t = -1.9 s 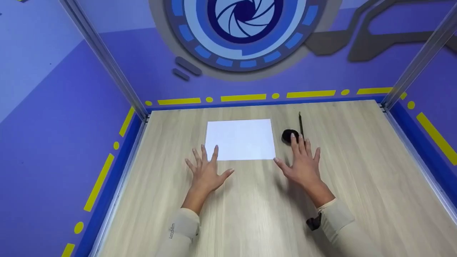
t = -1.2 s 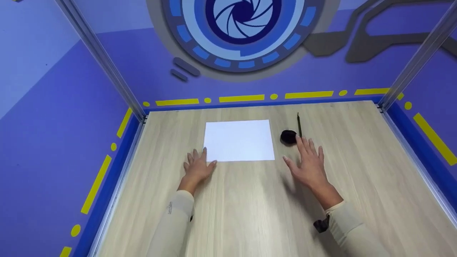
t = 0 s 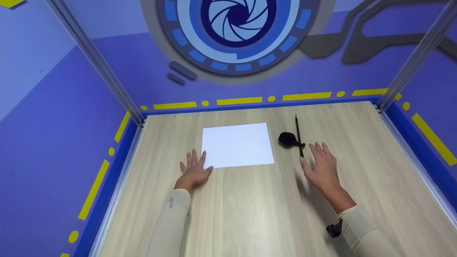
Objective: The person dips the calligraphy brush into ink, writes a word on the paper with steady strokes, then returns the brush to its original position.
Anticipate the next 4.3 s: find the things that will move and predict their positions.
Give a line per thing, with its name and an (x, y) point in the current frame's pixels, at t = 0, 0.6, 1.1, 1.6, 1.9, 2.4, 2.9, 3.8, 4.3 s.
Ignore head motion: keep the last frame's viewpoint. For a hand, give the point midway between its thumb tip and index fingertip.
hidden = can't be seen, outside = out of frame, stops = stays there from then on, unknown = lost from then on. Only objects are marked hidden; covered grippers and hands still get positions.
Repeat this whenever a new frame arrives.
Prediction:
right hand: (308, 154) (312, 151) (315, 152) (312, 138) (310, 131) (310, 134) (309, 135) (301, 141) (301, 140)

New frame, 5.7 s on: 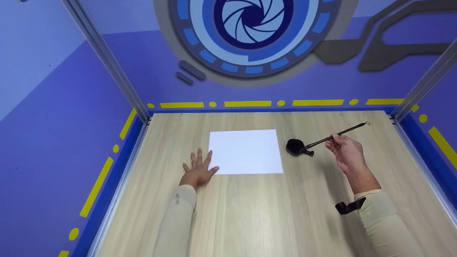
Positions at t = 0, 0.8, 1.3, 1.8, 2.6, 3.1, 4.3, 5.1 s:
dark calligraphy brush: (333, 137) (336, 142) (331, 142) (326, 142) (309, 145) (312, 141) (322, 138) (326, 133)
right hand: (334, 139) (329, 144) (323, 145) (321, 146) (308, 148) (309, 145) (318, 142) (324, 138)

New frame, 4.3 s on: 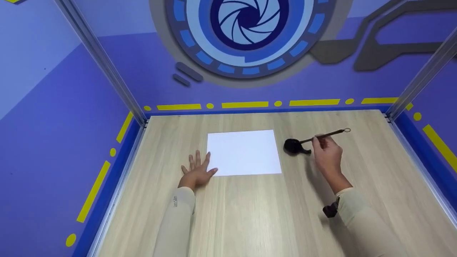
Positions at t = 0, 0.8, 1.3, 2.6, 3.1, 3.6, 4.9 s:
dark calligraphy brush: (319, 137) (323, 133) (330, 133) (334, 131) (334, 130) (329, 133) (325, 134)
right hand: (315, 141) (322, 137) (326, 137) (329, 134) (328, 134) (326, 136) (323, 138)

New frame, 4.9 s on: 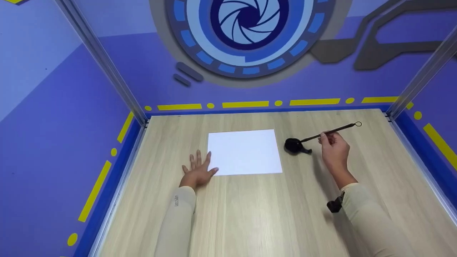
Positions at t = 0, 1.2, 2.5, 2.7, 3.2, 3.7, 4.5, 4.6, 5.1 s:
dark calligraphy brush: (326, 133) (317, 133) (266, 135) (263, 134) (259, 135) (254, 136) (243, 135) stops
right hand: (323, 137) (312, 136) (263, 138) (260, 138) (256, 139) (251, 139) (241, 139) stops

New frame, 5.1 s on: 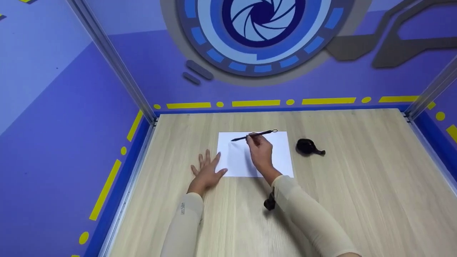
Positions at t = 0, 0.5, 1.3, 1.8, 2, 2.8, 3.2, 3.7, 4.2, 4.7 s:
dark calligraphy brush: (253, 136) (250, 136) (247, 136) (246, 136) (247, 136) (243, 137) (241, 138) (241, 139) (248, 133) (247, 136)
right hand: (249, 140) (247, 141) (245, 140) (245, 141) (244, 141) (241, 143) (239, 144) (240, 144) (246, 139) (244, 140)

